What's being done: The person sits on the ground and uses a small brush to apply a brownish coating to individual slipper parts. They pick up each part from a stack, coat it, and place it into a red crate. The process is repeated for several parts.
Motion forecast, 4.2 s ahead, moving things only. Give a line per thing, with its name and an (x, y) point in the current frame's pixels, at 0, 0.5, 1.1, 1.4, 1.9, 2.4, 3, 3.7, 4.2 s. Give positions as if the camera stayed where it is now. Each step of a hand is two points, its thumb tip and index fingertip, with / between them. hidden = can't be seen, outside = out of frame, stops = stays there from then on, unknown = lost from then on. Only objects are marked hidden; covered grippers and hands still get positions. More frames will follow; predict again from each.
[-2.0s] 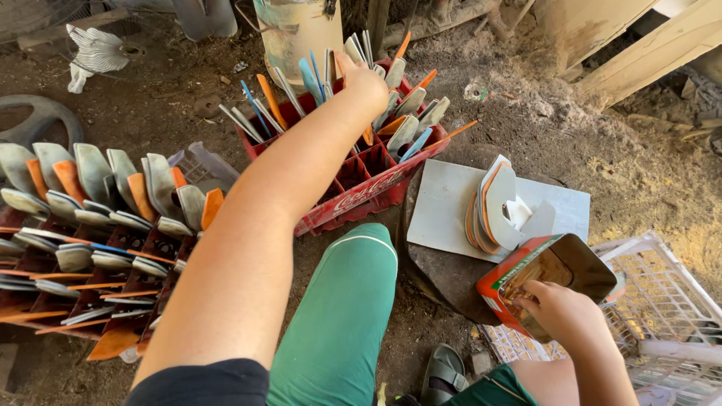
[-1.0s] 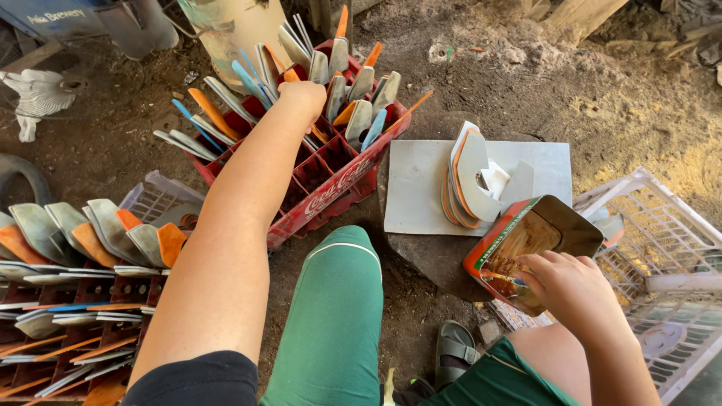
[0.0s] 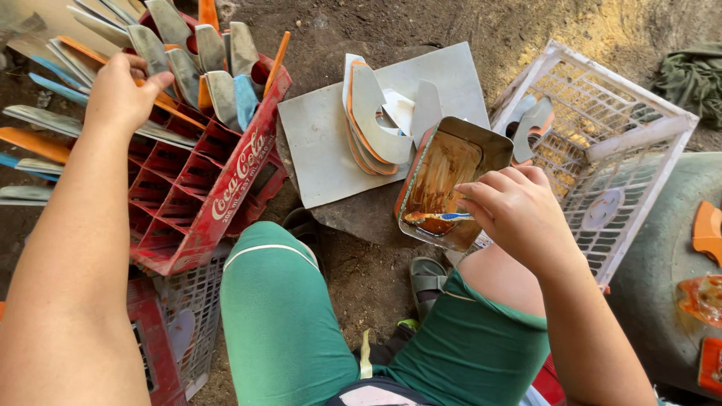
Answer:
glue-coated blue toothbrush: (442, 217) (388, 255) stops
bunch of grey curved pieces: (372, 116) (363, 103) (362, 81) (358, 90) (358, 126) (331, 117) (319, 116) (461, 143) (472, 151)
orange curved piece: hidden hidden (359, 77) (354, 77) (355, 128) (347, 146) (334, 173) stops
left hand: (170, 79)/(139, 68) (187, 48)/(165, 14) (334, 125)/(333, 113) (329, 111)/(332, 106) (341, 120)/(350, 135) (319, 135)/(315, 138) (289, 117)/(294, 112) (443, 192)/(452, 145) (424, 220)/(444, 171)
right hand: (462, 205)/(461, 192) (361, 162)/(390, 134) (363, 89)/(374, 92) (370, 111)/(354, 110) (351, 144)/(350, 149) (339, 153)/(351, 161) (358, 169)/(338, 130) (506, 85)/(454, 104) (535, 75)/(489, 113)

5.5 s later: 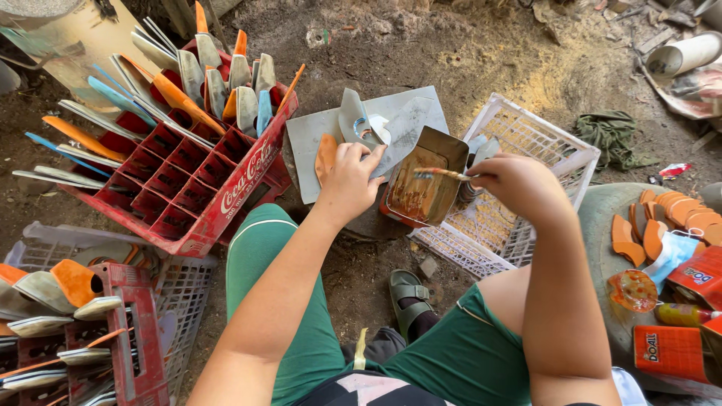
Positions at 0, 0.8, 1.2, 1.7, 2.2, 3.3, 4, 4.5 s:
glue-coated blue toothbrush: (447, 174) (444, 173) (436, 200) (405, 205) (460, 169) (416, 196) (437, 166) (433, 167)
bunch of grey curved pieces: (399, 135) (410, 146) (410, 141) (409, 137) (402, 140) (406, 142) (416, 138) (417, 146)
right hand: (478, 183)/(473, 175) (465, 170)/(455, 170) (465, 205)/(457, 206) (430, 205)/(427, 200) (494, 184)/(484, 176) (436, 204)/(438, 200) (450, 178)/(447, 167) (456, 175)/(450, 167)

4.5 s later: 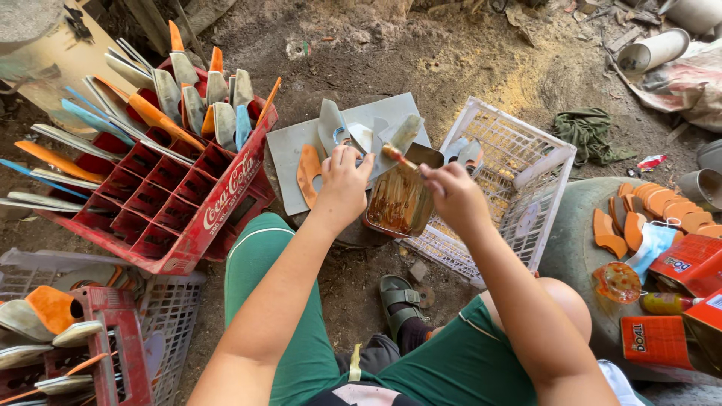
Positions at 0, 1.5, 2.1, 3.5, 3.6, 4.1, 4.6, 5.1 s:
glue-coated blue toothbrush: (408, 164) (422, 141) (439, 135) (429, 164) (424, 173) (394, 198) (424, 143) (415, 132)
bunch of grey curved pieces: (395, 144) (391, 142) (392, 139) (364, 123) (359, 120) (382, 139) (365, 133) (370, 140)
left hand: (364, 180)/(374, 155) (366, 179)/(374, 153) (369, 184)/(371, 152) (356, 169)/(346, 142) (351, 166)/(340, 139) (375, 183)/(363, 156) (334, 147)/(369, 149) (342, 152)/(372, 158)
right hand: (434, 171)/(428, 163) (438, 164)/(435, 151) (453, 158)/(451, 144) (444, 176)/(441, 166) (447, 185)/(437, 176) (416, 215)/(401, 198) (441, 168)/(439, 151) (419, 160)/(415, 149)

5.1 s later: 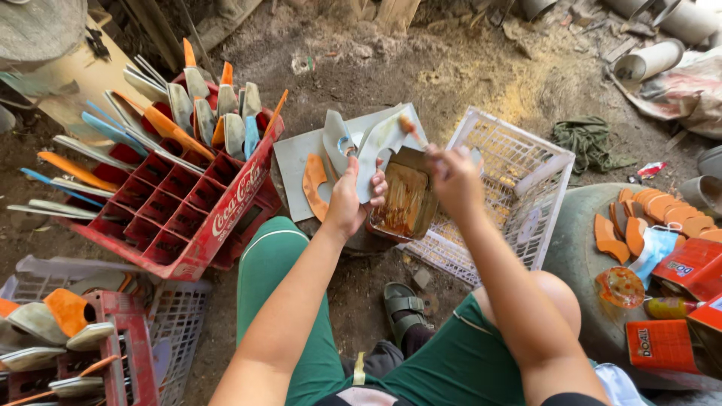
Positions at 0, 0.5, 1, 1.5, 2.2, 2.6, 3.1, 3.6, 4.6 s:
glue-coated blue toothbrush: (420, 139) (418, 137) (416, 200) (408, 193) (420, 145) (407, 166) (394, 217) (436, 141) (453, 137)
bunch of grey curved pieces: (377, 145) (381, 140) (353, 125) (359, 132) (379, 139) (386, 140) (371, 136) (377, 139) (385, 147)
left hand: (350, 157)/(378, 163) (354, 160)/(381, 161) (332, 155)/(353, 151) (335, 155)/(359, 156) (352, 155)/(374, 165) (356, 156)/(379, 169) (344, 155)/(368, 164) (351, 157)/(375, 164) (351, 158)/(376, 174)
right hand: (423, 165)/(420, 155) (425, 159)/(427, 147) (437, 204)/(434, 199) (432, 201)/(429, 195) (433, 164)/(433, 152) (420, 173)/(416, 164) (416, 220)/(412, 217) (451, 166)/(451, 152) (465, 153)/(468, 140)

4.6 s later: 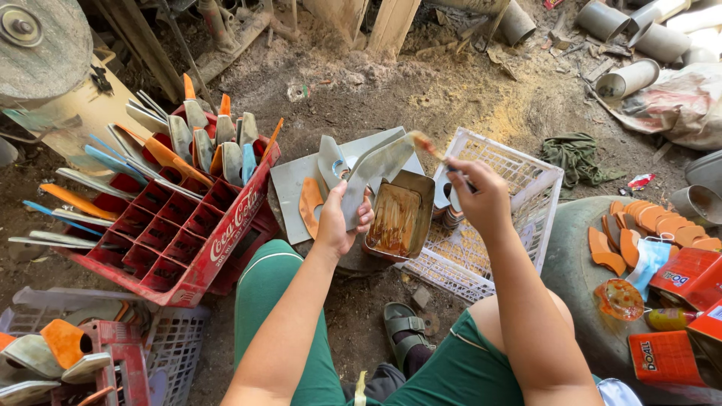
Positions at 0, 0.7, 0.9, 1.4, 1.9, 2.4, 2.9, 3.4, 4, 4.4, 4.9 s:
glue-coated blue toothbrush: (438, 156) (441, 149) (424, 164) (386, 174) (393, 162) (397, 160) (414, 142) (372, 186) (417, 151) (421, 163) (448, 146)
bunch of grey curved pieces: (373, 168) (373, 169) (363, 166) (353, 159) (363, 163) (350, 154) (357, 158) (360, 159) (353, 151) (351, 152) (403, 196)
left hand: (342, 180)/(366, 194) (344, 179)/(369, 194) (337, 179)/(359, 189) (328, 175)/(351, 187) (340, 176)/(363, 190) (324, 173)/(347, 183) (331, 175)/(353, 186) (329, 174)/(357, 185) (326, 172)/(357, 174) (347, 179)/(372, 165) (373, 213)/(393, 171)
right hand: (449, 170)/(451, 158) (454, 165)/(452, 155) (440, 171)/(437, 159) (411, 184)/(406, 176) (405, 176)/(398, 170) (407, 178)/(406, 167) (419, 166)/(417, 159) (393, 197)/(393, 185) (410, 170)/(405, 179) (398, 182)/(394, 186) (434, 181)/(436, 180)

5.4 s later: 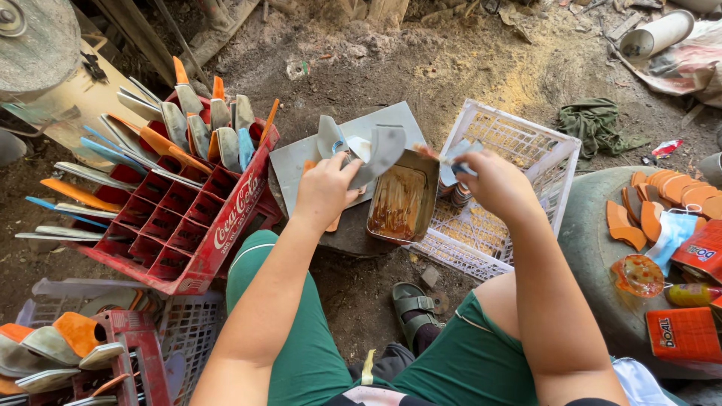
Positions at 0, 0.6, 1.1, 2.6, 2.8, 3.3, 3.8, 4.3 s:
glue-coated blue toothbrush: (442, 159) (395, 204) (425, 159) (416, 170) (422, 165) (431, 149) (448, 150) (388, 216)
bunch of grey curved pieces: (381, 157) (383, 155) (389, 149) (393, 157) (396, 160) (396, 161) (387, 155) (366, 151)
left hand: (359, 194)/(360, 162) (363, 192)/(364, 163) (374, 190)/(369, 160) (367, 195)/(371, 164) (365, 195)/(372, 166) (363, 196)/(370, 167) (362, 195)/(366, 163) (369, 181)/(365, 154)
right hand: (455, 175)/(455, 162) (420, 211)/(414, 201) (439, 178)/(438, 169) (435, 178)/(434, 168) (439, 174)/(438, 165) (441, 170)/(444, 162) (461, 167)/(463, 160) (413, 215)/(404, 210)

